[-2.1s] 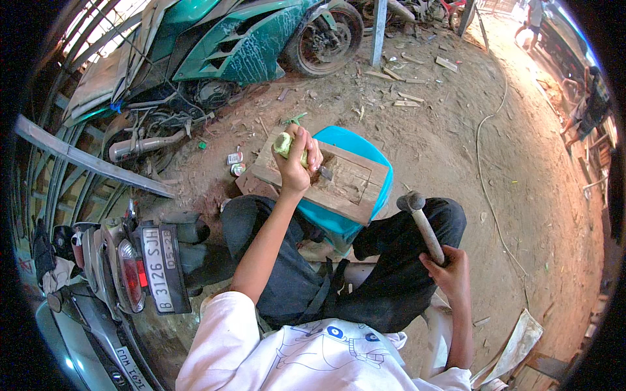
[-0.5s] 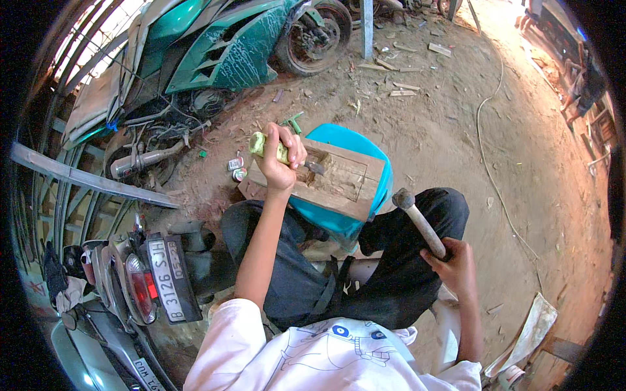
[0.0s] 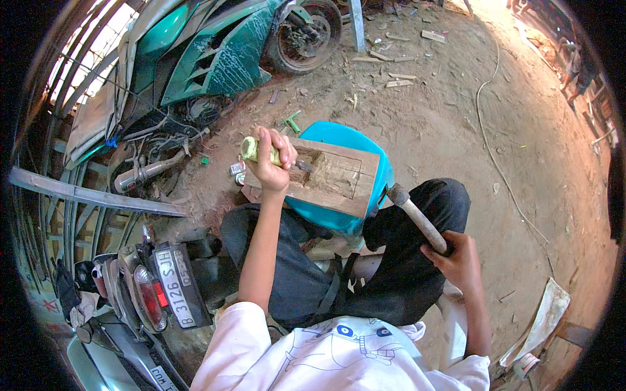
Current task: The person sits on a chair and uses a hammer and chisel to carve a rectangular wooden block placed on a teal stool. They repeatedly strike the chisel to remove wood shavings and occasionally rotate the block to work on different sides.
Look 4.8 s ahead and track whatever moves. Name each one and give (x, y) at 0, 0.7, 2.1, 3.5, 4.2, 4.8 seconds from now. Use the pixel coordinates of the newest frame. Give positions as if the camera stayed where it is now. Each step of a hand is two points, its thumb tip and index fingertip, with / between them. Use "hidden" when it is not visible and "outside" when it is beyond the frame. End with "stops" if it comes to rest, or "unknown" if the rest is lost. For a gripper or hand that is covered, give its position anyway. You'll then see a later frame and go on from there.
chisel with a pale green handle: (274, 155) (273, 162) (245, 198) (327, 143) (342, 148) (345, 146)
ball-peen hammer with a wooden handle: (419, 218) (425, 221) (479, 222) (463, 204) (454, 135) (444, 59)
left hand: (263, 130)/(275, 145) (257, 134)/(276, 150) (179, 190)/(210, 201) (347, 118)/(339, 135) (367, 129)/(356, 149) (368, 133)/(359, 149)
right hand: (427, 249)/(437, 249) (428, 253)/(442, 254) (456, 248)/(470, 243) (446, 227)/(456, 237) (438, 169)/(450, 186) (454, 55)/(463, 131)

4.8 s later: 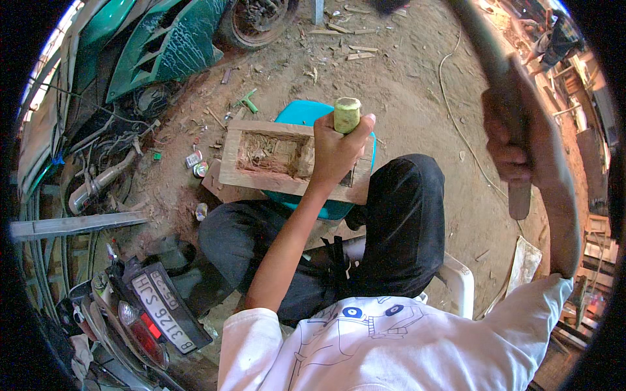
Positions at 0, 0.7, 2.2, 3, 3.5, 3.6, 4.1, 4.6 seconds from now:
chisel with a pale green handle: (347, 132) (349, 135) (351, 139) (351, 141) (300, 134) (300, 159) (303, 198) (319, 192)
ball-peen hammer with a wooden handle: (492, 61) (493, 76) (437, 120) (426, 121) (427, 166) stops
left hand: (373, 116)/(365, 135) (377, 118)/(366, 130) (376, 126)/(368, 142) (376, 126)/(368, 142) (305, 119)/(304, 107) (312, 147)/(306, 132) (304, 172)/(298, 177) (340, 171)/(325, 177)
right hand: (504, 61)/(499, 132) (488, 50)/(492, 116) (468, 115)/(477, 168) (456, 113)/(457, 167) (442, 171)/(428, 208) stops

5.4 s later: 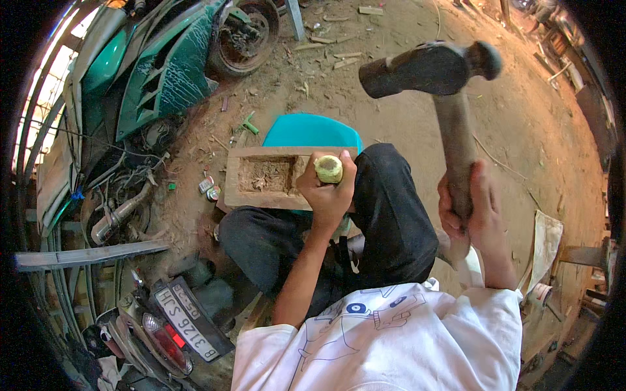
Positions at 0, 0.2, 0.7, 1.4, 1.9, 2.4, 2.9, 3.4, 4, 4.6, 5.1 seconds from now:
chisel with a pale green handle: (329, 171) (331, 172) (316, 173) (300, 170) (312, 167) (321, 166) (316, 162) (323, 161) (293, 168) (294, 170) (295, 174)
ball-peen hammer with a wooden handle: (455, 137) (470, 145) (391, 179) (359, 183) (376, 184) (393, 186) (391, 140) (394, 180) (410, 189) (417, 188) (418, 187)
left hand: (346, 155)/(340, 168) (350, 152)/(344, 167) (336, 156)/(333, 164) (322, 154)/(312, 153) (330, 147)/(326, 153) (328, 146)/(328, 152) (327, 143)/(329, 153) (331, 142)/(333, 154) (290, 136)/(295, 154) (271, 147)/(284, 157) (267, 149)/(288, 163)
right hand: (481, 157)/(448, 206) (470, 189)/(445, 224) (418, 209)/(421, 239) (397, 228)/(390, 239) (399, 217)/(401, 225) (412, 218)/(405, 227) (416, 201)/(409, 217) (421, 214)/(411, 228) (421, 199)/(408, 228) (428, 195)/(412, 226) (430, 194)/(415, 226)

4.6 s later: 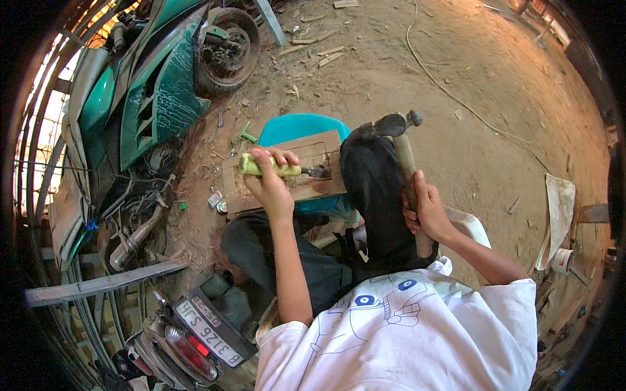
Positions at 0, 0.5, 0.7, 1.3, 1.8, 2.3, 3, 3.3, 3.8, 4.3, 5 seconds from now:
chisel with a pale green handle: (281, 168) (282, 171) (283, 172) (292, 173) (243, 188) (310, 177) (282, 164) (312, 182) (319, 179) (327, 178) (324, 178)
left hand: (255, 150)/(270, 158) (251, 152)/(274, 162) (251, 152)/(275, 161) (292, 152)/(298, 158) (259, 160)/(263, 163) (315, 181)/(315, 172) (306, 159)/(294, 154) (318, 186)/(320, 175) (317, 187)/(321, 178) (327, 190)/(321, 181) (324, 190)/(321, 186)

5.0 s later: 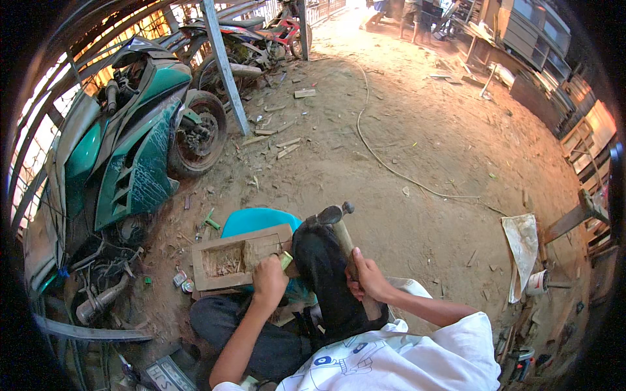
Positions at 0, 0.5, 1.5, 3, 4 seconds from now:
chisel with a pale green handle: (279, 264) (228, 246) (269, 265) (260, 268) (267, 265)
left hand: (279, 274)/(276, 271) (248, 244)/(238, 241) (282, 269)/(277, 262) (271, 273)/(263, 266) (272, 269)/(265, 266)
right hand: (356, 249)/(352, 277) (362, 245)/(357, 275) (362, 243)/(357, 272) (363, 237)/(361, 264) (364, 237)/(362, 263)

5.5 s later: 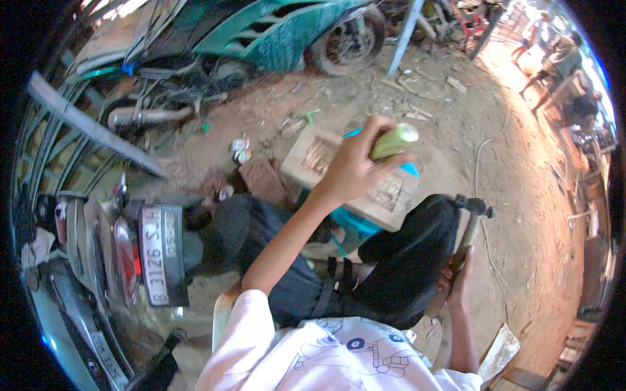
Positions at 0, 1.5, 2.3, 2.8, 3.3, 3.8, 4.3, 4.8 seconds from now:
chisel with a pale green handle: (377, 150) (341, 120) (327, 140) (326, 149) (344, 143) (359, 159) (356, 167) (343, 176)
ball-peen hammer with a wooden handle: (468, 238) (465, 238) (459, 239) (453, 240) (478, 241) (461, 235) stops
left hand: (410, 158)/(395, 131) (372, 111)/(366, 106) (354, 136)/(344, 129) (345, 162)/(333, 135) (371, 145)/(353, 145) (375, 139)/(361, 164) (377, 151)/(363, 168) (363, 160)/(354, 177)
right hand: (474, 247)/(453, 264) (471, 246)/(452, 263) (442, 249)/(444, 264) (440, 246)/(435, 259) (458, 251)/(455, 266) (448, 254)/(451, 264) stops

